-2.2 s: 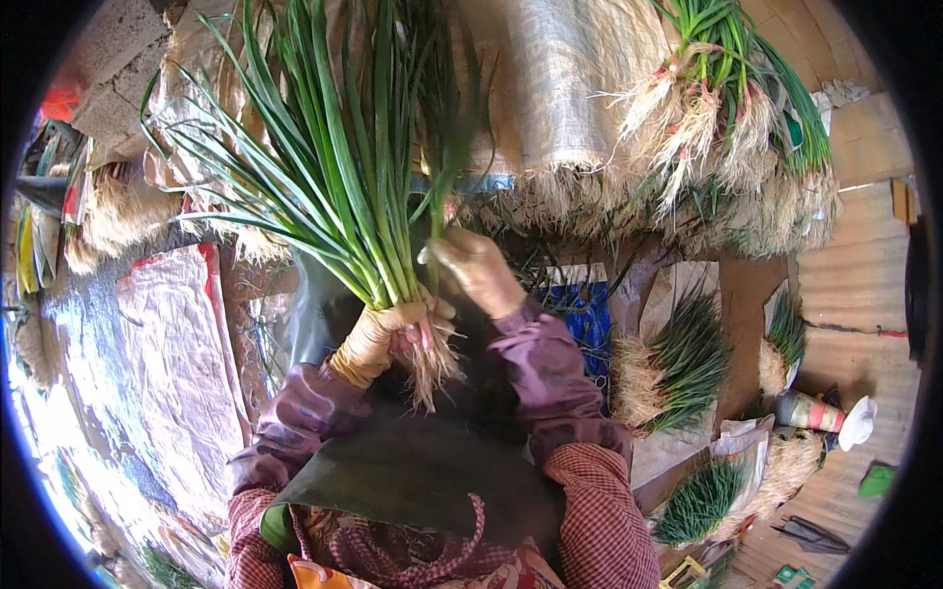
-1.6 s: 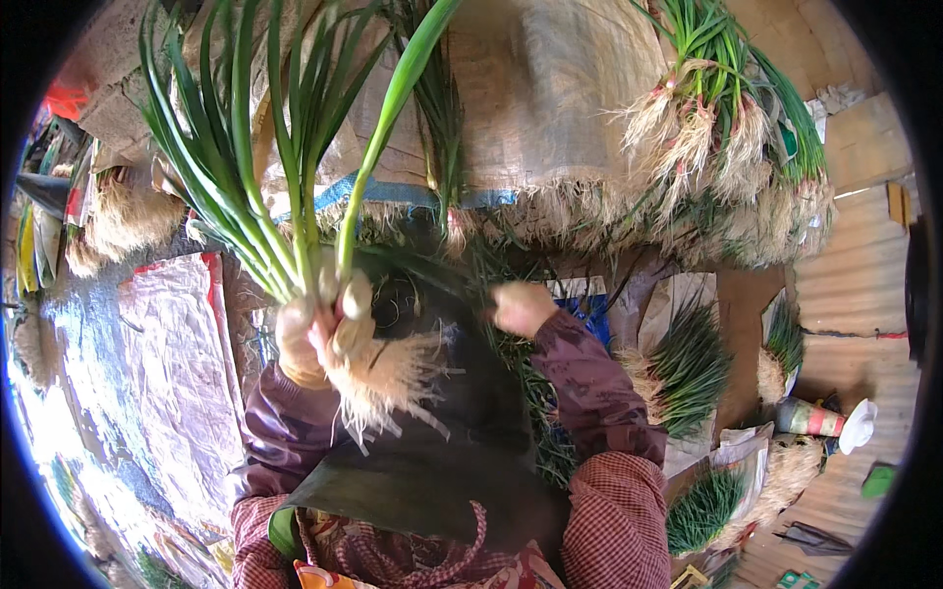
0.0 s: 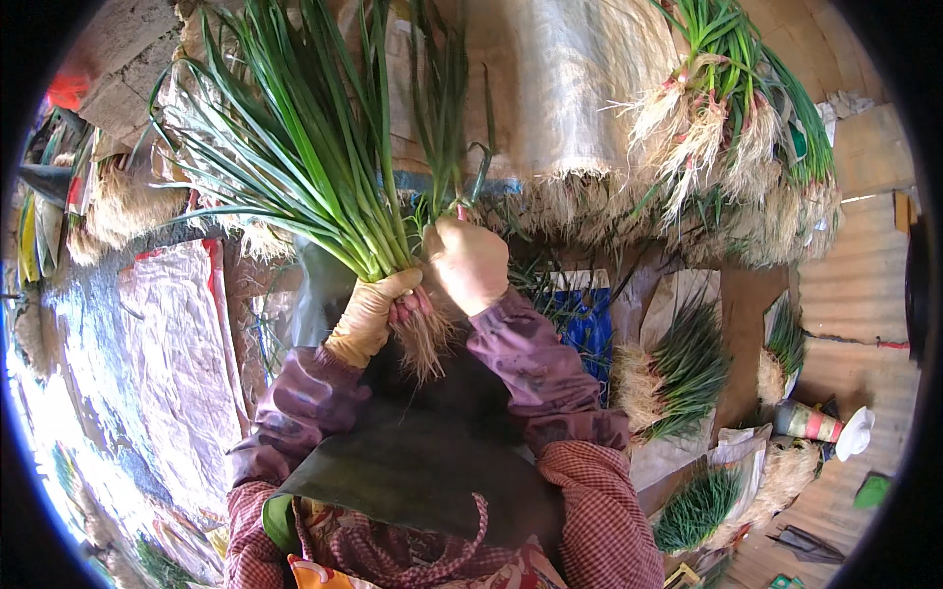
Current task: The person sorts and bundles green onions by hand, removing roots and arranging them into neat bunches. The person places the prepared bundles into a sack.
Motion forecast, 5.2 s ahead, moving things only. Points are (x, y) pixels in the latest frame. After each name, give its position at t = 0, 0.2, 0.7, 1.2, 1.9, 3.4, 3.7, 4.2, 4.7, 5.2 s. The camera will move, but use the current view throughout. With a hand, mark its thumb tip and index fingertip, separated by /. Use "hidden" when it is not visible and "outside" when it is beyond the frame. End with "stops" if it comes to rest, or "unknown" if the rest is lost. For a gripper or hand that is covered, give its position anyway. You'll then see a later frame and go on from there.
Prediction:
bunch of green onions: (346, 199) (344, 202) (334, 209) (336, 208) (343, 211) (333, 256) (266, 337) (169, 438) (134, 469) (216, 445)
left hand: (414, 272)/(419, 269) (400, 280)/(412, 274) (383, 294)/(405, 283) (369, 293)/(396, 249) (402, 293)/(410, 283) (362, 349)/(395, 325) (331, 387)/(357, 350) (198, 435)/(209, 415) (154, 454)/(157, 452) (268, 425)/(272, 427)
right hand: (431, 230)/(445, 239) (475, 209)/(471, 221) (426, 230)/(419, 243) (474, 246)/(487, 238) (453, 218)/(456, 222) (407, 272)/(400, 248) (387, 452)/(374, 409) (255, 462)/(228, 415) (389, 228)/(388, 226) (497, 267)/(507, 242)

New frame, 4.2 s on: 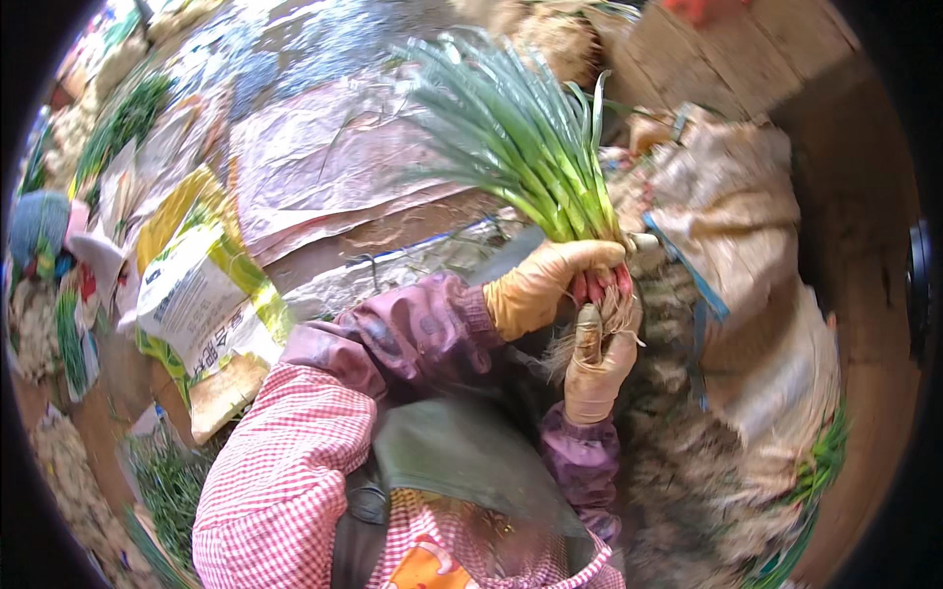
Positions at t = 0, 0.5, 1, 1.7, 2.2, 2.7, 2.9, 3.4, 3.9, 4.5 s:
bunch of green onions: (557, 184) (315, 57) (336, 170) hidden hidden hidden hidden hidden hidden hidden
bunch of green onions: (815, 468) (815, 468) (815, 468) (815, 468) (809, 462) (806, 461) (818, 459) (805, 443) (793, 433) (790, 424)
left hand: (613, 243)/(627, 255) (330, 103)/(333, 107) (361, 236)/(359, 240) (782, 370)/(790, 369) (800, 469)/(792, 465) (800, 456)/(791, 459) (811, 450)/(800, 457) (786, 437)/(782, 437) (775, 433)/(769, 438) (764, 417)/(760, 429)
right hand: (592, 306)/(621, 273) (684, 341)/(677, 337) (636, 416)/(652, 414) (787, 520)/(787, 516) (800, 477)/(795, 481) (799, 473)/(793, 482) (795, 466)/(799, 468) (780, 499)/(789, 501) (778, 464)/(781, 472) (760, 438)/(777, 440)

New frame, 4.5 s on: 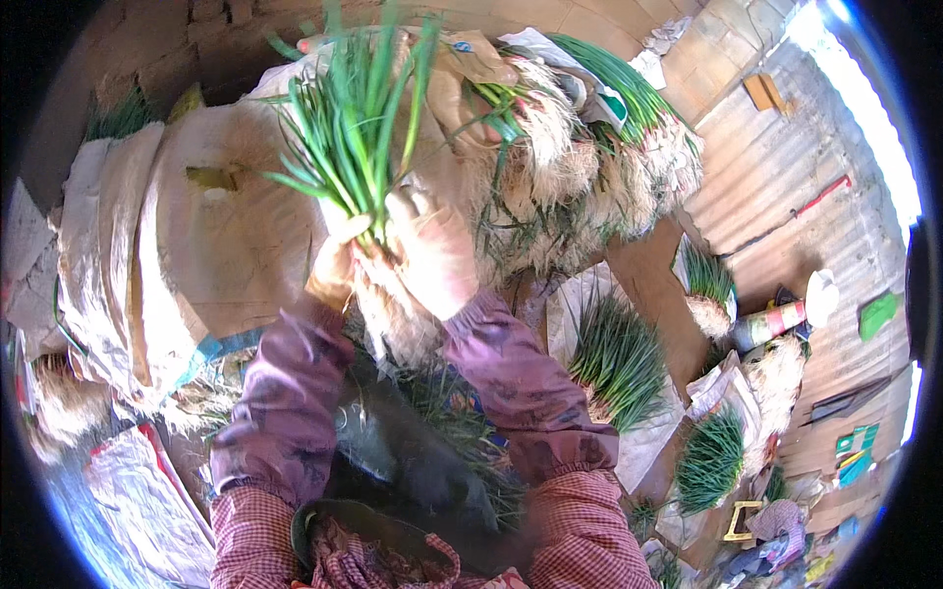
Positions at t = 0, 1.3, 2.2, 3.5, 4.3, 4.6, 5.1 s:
bunch of green onions: (365, 184) (317, 272) (326, 330) (408, 347) (386, 341) (434, 290) (610, 364)
left hand: (362, 216)/(384, 214) (376, 321)/(392, 310) (338, 353)/(374, 352) (410, 339)/(446, 342) (438, 370)/(450, 367) (475, 387)/(469, 375) (427, 359)/(452, 354)
right hand: (384, 236)/(393, 200) (406, 305)/(419, 273) (371, 368)/(363, 364) (464, 374)/(476, 330) (422, 383)/(435, 335) (434, 373)/(440, 343) (556, 367)/(567, 339)

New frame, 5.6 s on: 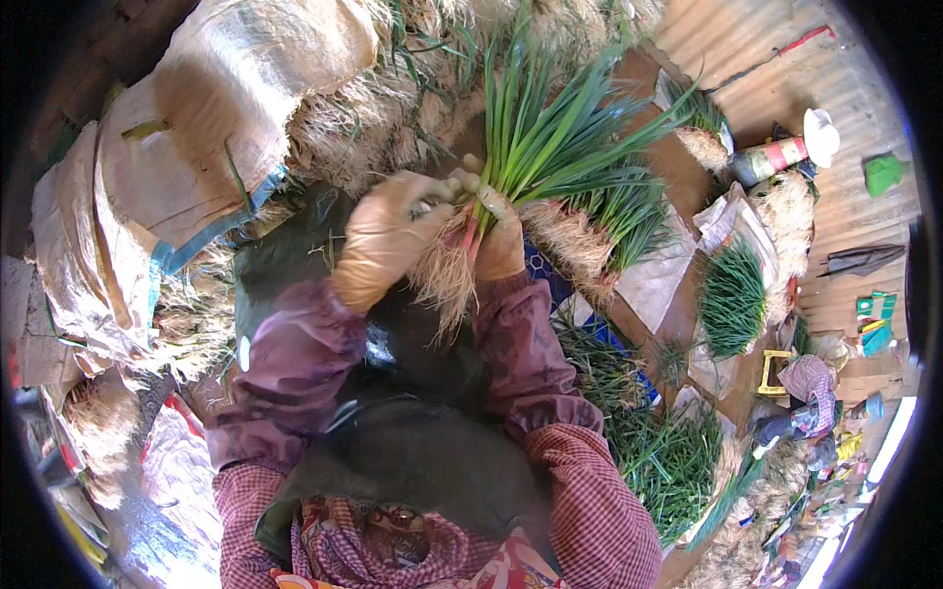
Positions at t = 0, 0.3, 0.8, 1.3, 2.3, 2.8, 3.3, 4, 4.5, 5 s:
bunch of green onions: (523, 162) (502, 182) (494, 167) (454, 180) (762, 252) (626, 239) (636, 244) (620, 231) stops
single green onion stalk: hidden hidden hidden (542, 207) (410, 72) (395, 65) (404, 68) (442, 267) hidden hidden
pile of green leaf scraps: hidden hidden hidden hidden (436, 297) (436, 297) (436, 297) (450, 298) (356, 278) (546, 348)
left hand: (441, 206)/(440, 186) (451, 235)/(448, 215) (443, 228)/(436, 214) (499, 240)/(483, 229) (356, 168)/(361, 172) (370, 175)/(362, 184) (387, 180)/(377, 189) (411, 295)/(398, 279) (296, 341)/(298, 322) (297, 313)/(298, 294)
right hand: (484, 186)/(475, 163) (464, 211)/(454, 201) (460, 228)/(461, 222) (476, 258)/(479, 253) (731, 249)/(728, 253) (625, 260)/(627, 264) (608, 271)/(612, 267) (461, 321)/(467, 313) (336, 294)/(347, 280) (483, 369)/(490, 371)

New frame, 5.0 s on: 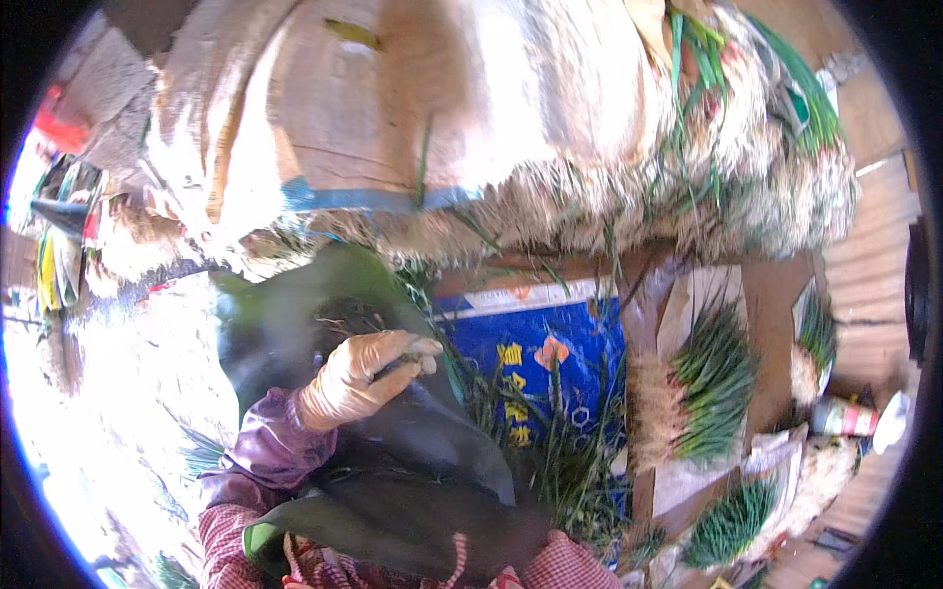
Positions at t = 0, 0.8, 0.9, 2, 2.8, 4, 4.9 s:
woven sack with blue edge: (376, 103) (331, 86) (307, 104) (192, 276) hidden hidden hidden
yellow-green sack: hidden hidden hidden (255, 29) (255, 29) outside (450, 2)
left hand: (410, 361)/(423, 345) (225, 211)/(236, 209) (210, 222)/(226, 221) (210, 380)/(200, 352) (252, 563)/(252, 569) (216, 247)/(215, 224) (285, 165)/(260, 150)
right hand: (506, 453)/(509, 458) (563, 132)/(561, 105) (542, 115)/(538, 94) (292, 453)/(248, 439) (264, 334)/(255, 330) outside (551, 46)/(541, 61)

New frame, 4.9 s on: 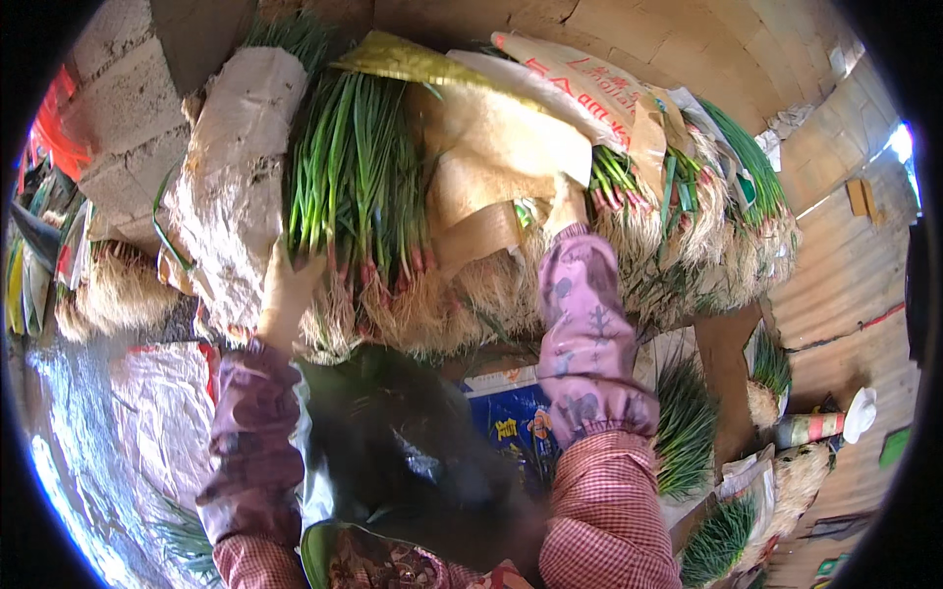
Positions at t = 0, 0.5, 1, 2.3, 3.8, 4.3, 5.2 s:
yellow-green sack: (479, 118) (412, 127) (412, 127) (412, 127) (412, 127) (412, 127) hidden
large bundle of green onions: (358, 199) (346, 199) (345, 198) (342, 202) (388, 200) (395, 149) (395, 149)
left hand: (320, 260)/(285, 237) (329, 236)/(298, 231) (340, 237)/(316, 234) (327, 236)/(320, 224) (300, 239)/(313, 250) (446, 222)/(448, 194) (560, 145)/(557, 133)
right hand: (560, 171)/(547, 181) (401, 228)/(431, 220) (390, 234)/(422, 241) (381, 222)/(388, 217) (520, 265)/(517, 256) (650, 149)/(682, 142) (715, 162)/(727, 162)

